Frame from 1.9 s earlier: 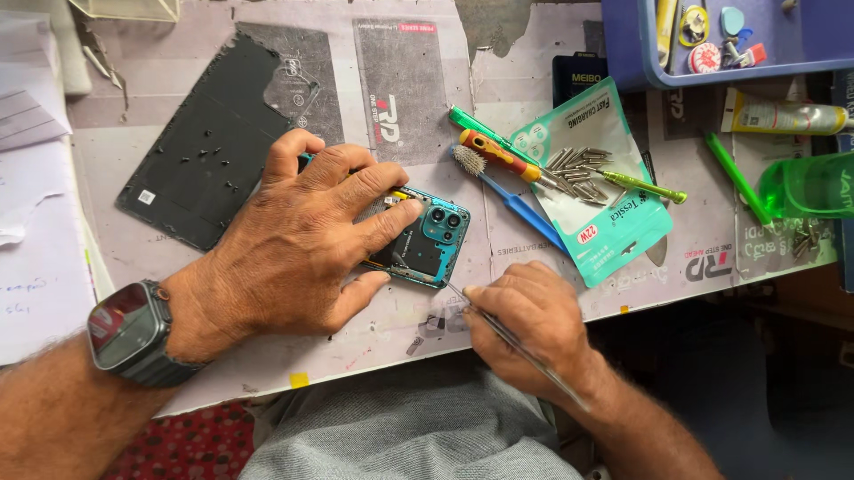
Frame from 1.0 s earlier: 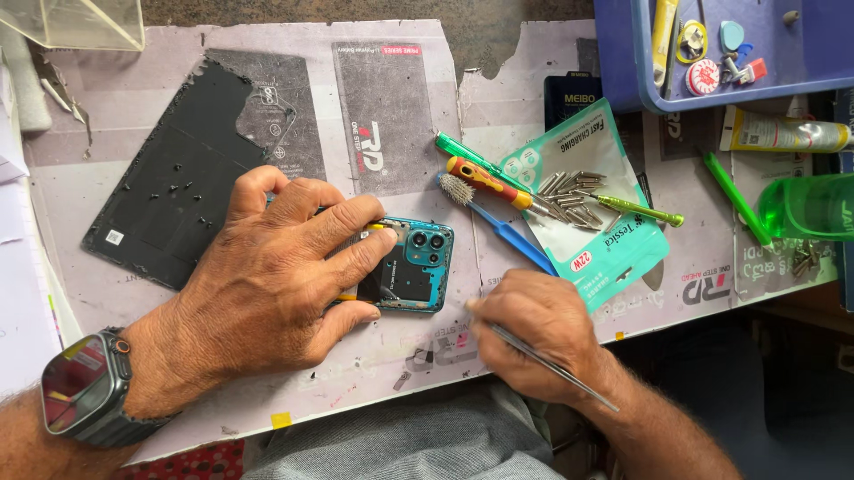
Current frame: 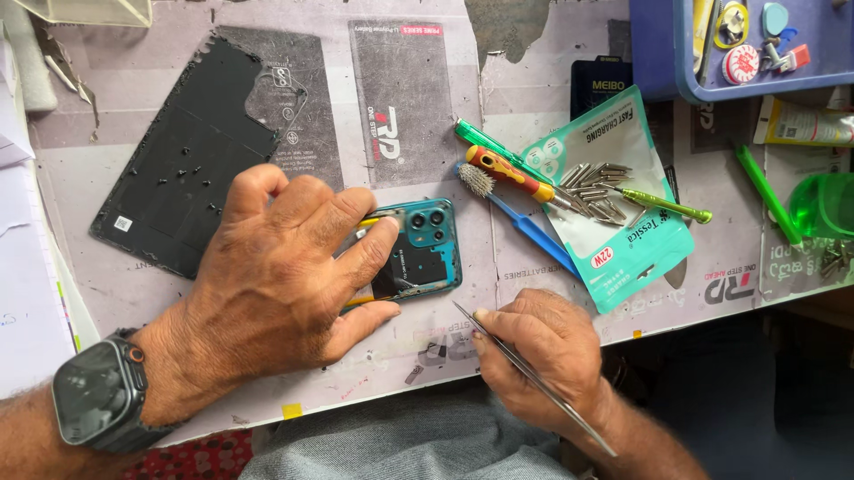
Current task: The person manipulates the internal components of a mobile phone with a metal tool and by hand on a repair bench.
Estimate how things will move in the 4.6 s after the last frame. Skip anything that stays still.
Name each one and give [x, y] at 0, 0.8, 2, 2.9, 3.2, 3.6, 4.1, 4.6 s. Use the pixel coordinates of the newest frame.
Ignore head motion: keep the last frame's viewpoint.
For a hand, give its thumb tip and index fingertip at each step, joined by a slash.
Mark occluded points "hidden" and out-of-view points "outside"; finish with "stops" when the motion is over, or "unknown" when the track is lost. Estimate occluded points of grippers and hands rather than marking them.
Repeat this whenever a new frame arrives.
teal smartphone with back removed: [366, 260] [370, 275] [376, 318] [373, 315] [370, 316] [372, 308] stops
long metal tweezers: [534, 377] [514, 361] [520, 356] [522, 349] [516, 361] [484, 391] stops
left hand: [391, 320]/[389, 227] [408, 323]/[386, 215] [401, 308]/[416, 233] [399, 297]/[429, 242] [403, 295]/[426, 244] [400, 294]/[423, 241] stops
right hand: [477, 333]/[485, 319] [461, 317]/[470, 299] [465, 315]/[468, 300] [465, 312]/[468, 297] [457, 332]/[455, 312] [435, 353]/[432, 339] [431, 354]/[429, 338] [434, 348]/[432, 335]

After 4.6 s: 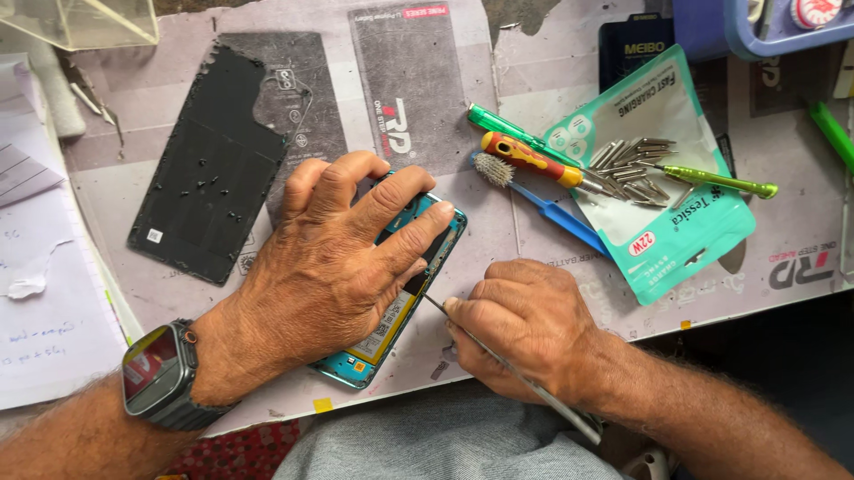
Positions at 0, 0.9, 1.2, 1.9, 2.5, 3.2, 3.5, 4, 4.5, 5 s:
long metal tweezers: [512, 369] [514, 363] [514, 365] [510, 368] [516, 351] [507, 366] [508, 371] [513, 361] [506, 370] [511, 361]

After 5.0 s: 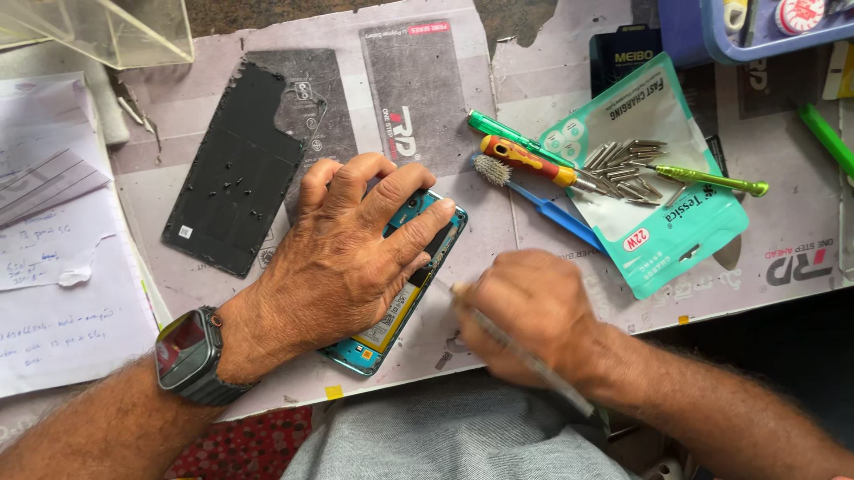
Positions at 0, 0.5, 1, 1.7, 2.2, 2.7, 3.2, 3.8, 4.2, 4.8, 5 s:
long metal tweezers: [514, 347] [505, 353] [527, 335] [457, 358] [438, 372] [599, 440] [519, 345] [541, 302] [546, 291] [538, 292] [549, 304]
right hand: [457, 306]/[462, 303] [459, 308]/[467, 304] [466, 318]/[466, 303] [431, 303]/[432, 282] [443, 333]/[451, 317] [495, 402]/[480, 362] [455, 327]/[449, 294] [466, 286]/[489, 277] [472, 287]/[482, 268] [476, 278]/[481, 266] [480, 283]/[501, 279]

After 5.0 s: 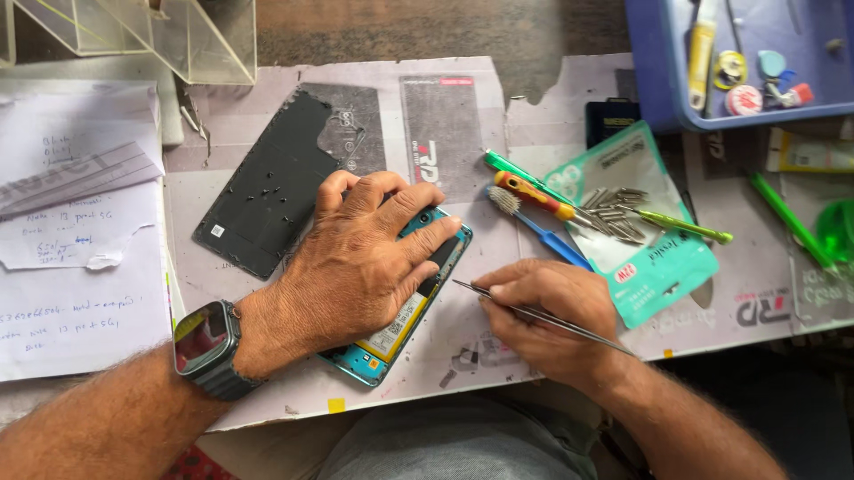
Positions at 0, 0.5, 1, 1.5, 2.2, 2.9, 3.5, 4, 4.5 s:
long metal tweezers: [544, 317] [543, 304] [548, 298] [541, 302] [540, 301] [538, 304] [547, 288] [550, 286] [538, 297]
right hand: [483, 300]/[504, 295] [484, 294]/[500, 284] [487, 289]/[508, 283] [483, 296]/[503, 288] [481, 292]/[501, 284] [477, 295]/[500, 290] [489, 278]/[510, 276] [490, 277]/[509, 275] [479, 284]/[500, 277]

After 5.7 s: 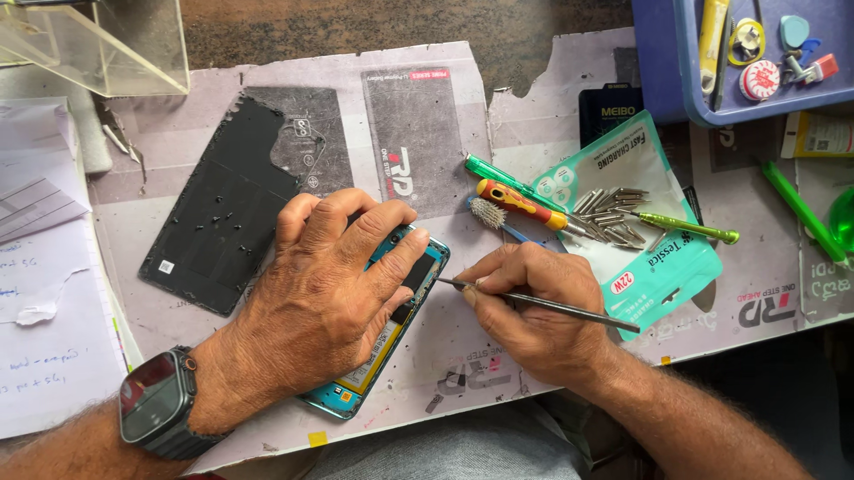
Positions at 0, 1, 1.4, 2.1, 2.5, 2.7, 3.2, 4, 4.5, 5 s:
long metal tweezers: [539, 303] [532, 304] [523, 312] [520, 312] [519, 312] [531, 299] [529, 304] [474, 341] [442, 335] [615, 443]
right hand: [473, 294]/[493, 290] [467, 302]/[486, 296] [459, 309]/[478, 303] [456, 311]/[478, 303] [458, 307]/[477, 301] [467, 296]/[485, 291] [464, 298]/[483, 291] [444, 307]/[437, 285] [447, 316]/[442, 294] [534, 429]/[525, 412]

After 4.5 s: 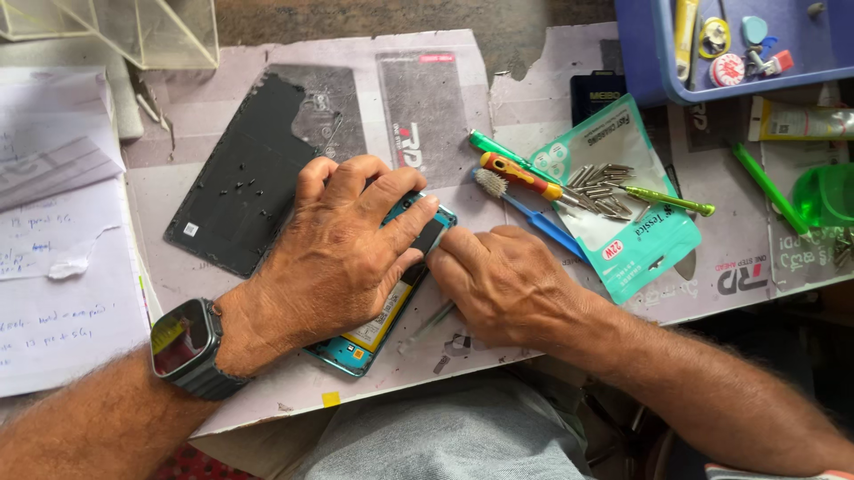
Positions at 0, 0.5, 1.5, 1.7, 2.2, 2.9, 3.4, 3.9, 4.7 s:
teal smartphone with back removed: [382, 281] [381, 281] [385, 286] [386, 286] [384, 288] [385, 286] [386, 285] [384, 292] [397, 317]
long metal tweezers: [447, 308] [614, 379] [544, 277] [545, 270] [543, 268] [541, 273] [538, 273] [535, 281] [513, 332]
left hand: [416, 258]/[429, 200] [414, 261]/[431, 201] [417, 266]/[432, 205] [414, 267]/[432, 207] [416, 267]/[432, 207] [418, 265]/[434, 204] [417, 263]/[435, 203] [412, 271]/[430, 214] [426, 296]/[438, 250]
right hand: [450, 291]/[447, 269] [541, 373]/[531, 360] [485, 263]/[490, 247] [485, 261]/[491, 248] [482, 260]/[487, 249] [477, 264]/[486, 256] [478, 272]/[483, 261] [476, 282]/[479, 270] [467, 332]/[468, 323]

